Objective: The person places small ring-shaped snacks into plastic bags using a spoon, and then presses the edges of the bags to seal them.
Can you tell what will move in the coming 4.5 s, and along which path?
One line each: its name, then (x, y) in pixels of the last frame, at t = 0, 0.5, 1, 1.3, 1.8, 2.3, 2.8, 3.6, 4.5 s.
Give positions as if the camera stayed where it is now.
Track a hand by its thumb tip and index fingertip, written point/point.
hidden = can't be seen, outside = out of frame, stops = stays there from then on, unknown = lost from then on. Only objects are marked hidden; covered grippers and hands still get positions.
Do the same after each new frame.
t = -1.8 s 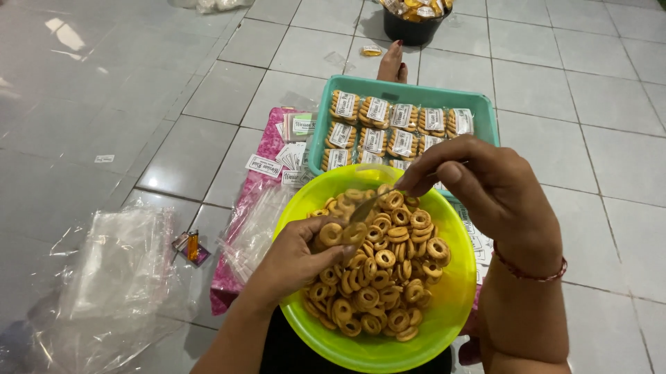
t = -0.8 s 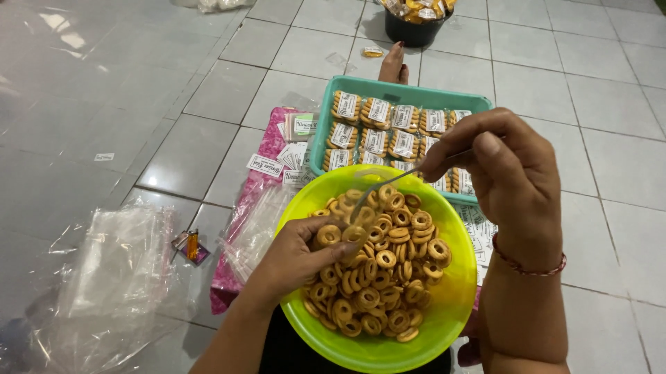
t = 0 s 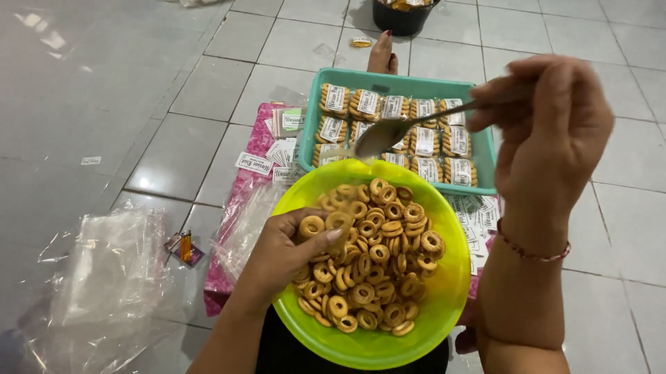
metal spoon: (429, 116) (386, 177) (376, 165) (362, 180) (372, 182) (375, 181) (372, 183) (374, 179) (376, 174)
small clear plastic bag of ring snacks: (330, 211) (327, 207) (322, 207) (322, 206) (319, 204) stops
left hand: (335, 238)/(335, 223) (332, 230)/(330, 219) (327, 228)/(325, 214) (327, 227)/(326, 216) (327, 225)/(327, 214) stops
right hand: (561, 71)/(524, 67) (393, 134)/(380, 130) (395, 130)/(381, 127) (369, 167)/(355, 162) (377, 150)/(365, 152) (384, 130)/(375, 144) (387, 126)/(377, 142) (385, 133)/(373, 144) (397, 124)/(383, 136)

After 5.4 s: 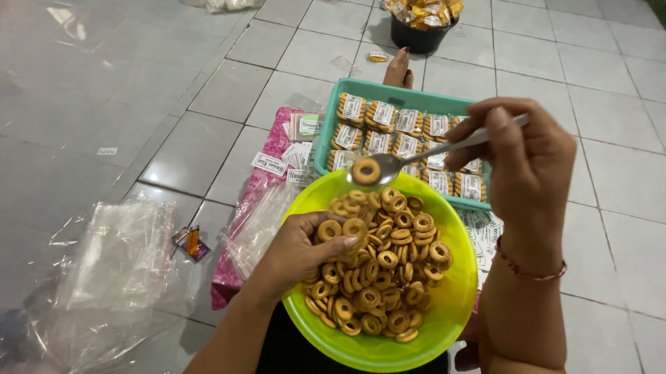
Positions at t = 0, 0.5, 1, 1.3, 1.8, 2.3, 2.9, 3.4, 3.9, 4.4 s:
metal spoon: (432, 152) (391, 174) (387, 192) (388, 188) (386, 183) (458, 145) (382, 179) (370, 193) (373, 191) (377, 194)
small clear plastic bag of ring snacks: (348, 215) (346, 211) (347, 210) (347, 212) (346, 210) (335, 210) (324, 202) (323, 200) stops
left hand: (350, 245)/(353, 229) (349, 245)/(354, 228) (350, 248)/(352, 226) (351, 245)/(356, 228) (351, 244)/(353, 226) (345, 229)/(348, 222) (331, 219)/(337, 206) (328, 217)/(328, 198) (329, 215)/(327, 194) (328, 214)/(326, 193)
right hand: (492, 115)/(475, 108) (463, 161)/(447, 157) (450, 172)/(431, 166) (467, 168)/(445, 160) (459, 166)/(437, 162) (575, 101)/(556, 104) (409, 148)/(394, 151) (392, 156)/(375, 169) (398, 151)/(382, 162) (394, 156)/(380, 172)

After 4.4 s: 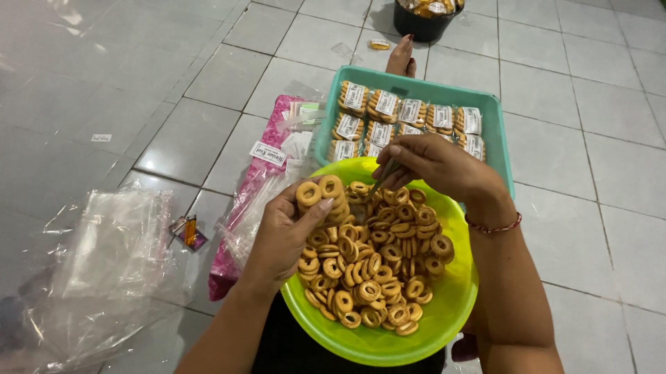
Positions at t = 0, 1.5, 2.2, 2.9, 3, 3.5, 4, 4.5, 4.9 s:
metal spoon: (377, 185) (446, 132) (406, 162) (402, 175) (401, 168) (393, 178) (399, 153) (405, 187) (376, 202)
small clear plastic bag of ring snacks: (323, 186) (349, 207) (350, 208) (350, 205) (350, 204) (350, 207) (345, 204) (334, 200) (332, 200)
left hand: (327, 204)/(325, 183) (348, 240)/(350, 217) (349, 243)/(352, 226) (349, 239)/(352, 215) (349, 237)/(352, 216) (349, 237)/(356, 218) (347, 233)/(347, 216) (338, 222)/(340, 205) (340, 218)/(338, 204)
right hand: (395, 146)/(380, 163) (545, 78)/(516, 81) (483, 146)/(462, 136) (468, 156)/(447, 149) (478, 151)/(455, 146) (475, 157)/(446, 157) (549, 114)/(513, 116) (417, 138)/(407, 139) (391, 153)/(379, 156)

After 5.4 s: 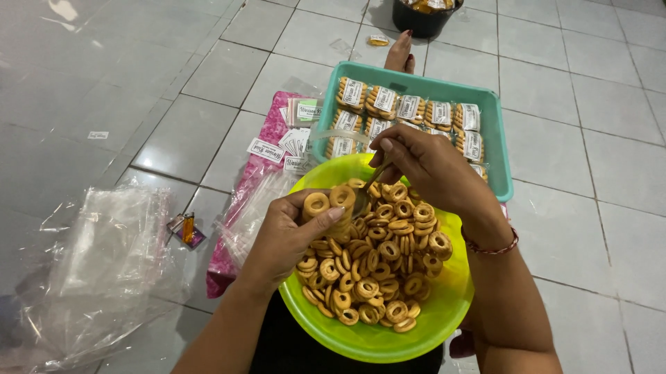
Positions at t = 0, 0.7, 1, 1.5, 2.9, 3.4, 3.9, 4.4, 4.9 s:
metal spoon: (369, 184) (434, 215) (443, 228) (431, 245) (420, 231) (419, 246) (443, 249) (498, 210) (443, 199)
small clear plastic bag of ring snacks: (332, 194) (332, 193) (341, 201) (341, 201) (338, 199) (336, 199) (344, 202) (364, 217) (365, 222)
golden ring snack: hidden hidden hidden (385, 246) (385, 246) (363, 242) (377, 246) (409, 177) (358, 193)
left hand: (338, 213)/(338, 198) (336, 218)/(337, 198) (342, 225)/(345, 204) (343, 224)/(344, 206) (341, 225)/(341, 209) (340, 223)/(340, 208) (342, 229)/(344, 209) (353, 252)/(364, 230) (357, 255)/(359, 246)
right hand: (388, 141)/(374, 147) (487, 216)/(483, 199) (496, 225)/(492, 212) (475, 227)/(468, 213) (467, 236)/(457, 228) (463, 241)/(453, 234) (515, 232)/(502, 229) (636, 230)/(615, 210) (516, 194)/(511, 182)

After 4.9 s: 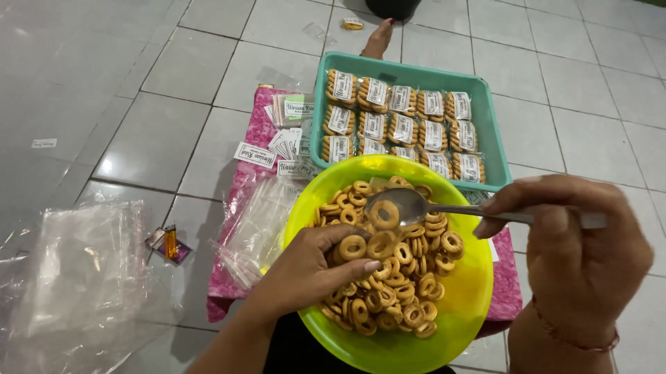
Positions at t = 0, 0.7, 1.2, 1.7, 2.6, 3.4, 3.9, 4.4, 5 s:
metal spoon: (468, 211) (449, 214) (439, 195) (433, 205) (443, 210) (456, 200) (540, 219) (426, 274) (426, 274)
small clear plastic bag of ring snacks: (375, 233) (375, 235) (378, 229) (376, 231) (391, 252) (389, 241) (362, 222) (347, 155) (415, 121)
golden ring snack: (384, 215) (355, 249) hidden hidden hidden hidden hidden hidden hidden
left hand: (371, 271)/(370, 258) (373, 276)/(374, 258) (366, 275)/(377, 247) (367, 268)/(378, 247) (379, 283)/(386, 260) (381, 279)/(382, 262) (368, 256)/(371, 228) (355, 171)/(365, 161) (416, 108)/(414, 108)
right hand: (554, 208)/(543, 192) (543, 195)/(528, 185) (556, 169)/(525, 169) (564, 209)/(524, 191) (497, 108)/(469, 125) (552, 162)/(518, 147) (638, 242)/(623, 245) (450, 361)/(431, 285) (431, 94)/(426, 95)

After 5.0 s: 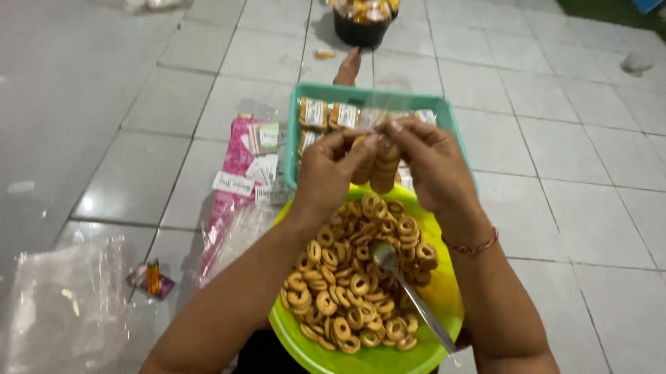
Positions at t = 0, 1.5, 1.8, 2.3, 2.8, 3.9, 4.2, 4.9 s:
small clear plastic bag of ring snacks: (377, 151) (369, 157) (364, 145) (369, 143) (374, 144) stops
left hand: (375, 140)/(374, 139) (365, 142)/(368, 145) (355, 133)/(359, 135) (366, 140)/(366, 142) (373, 157)/(371, 132) (371, 136)/(383, 137) (375, 138)/(384, 137) (376, 141)/(382, 139)
right hand: (388, 126)/(384, 127) (385, 131)/(379, 119) (380, 134)/(381, 121) (374, 145)/(379, 110) (377, 154)/(382, 111) (406, 116)/(391, 115) (407, 116)/(402, 111) (419, 107)/(418, 80)

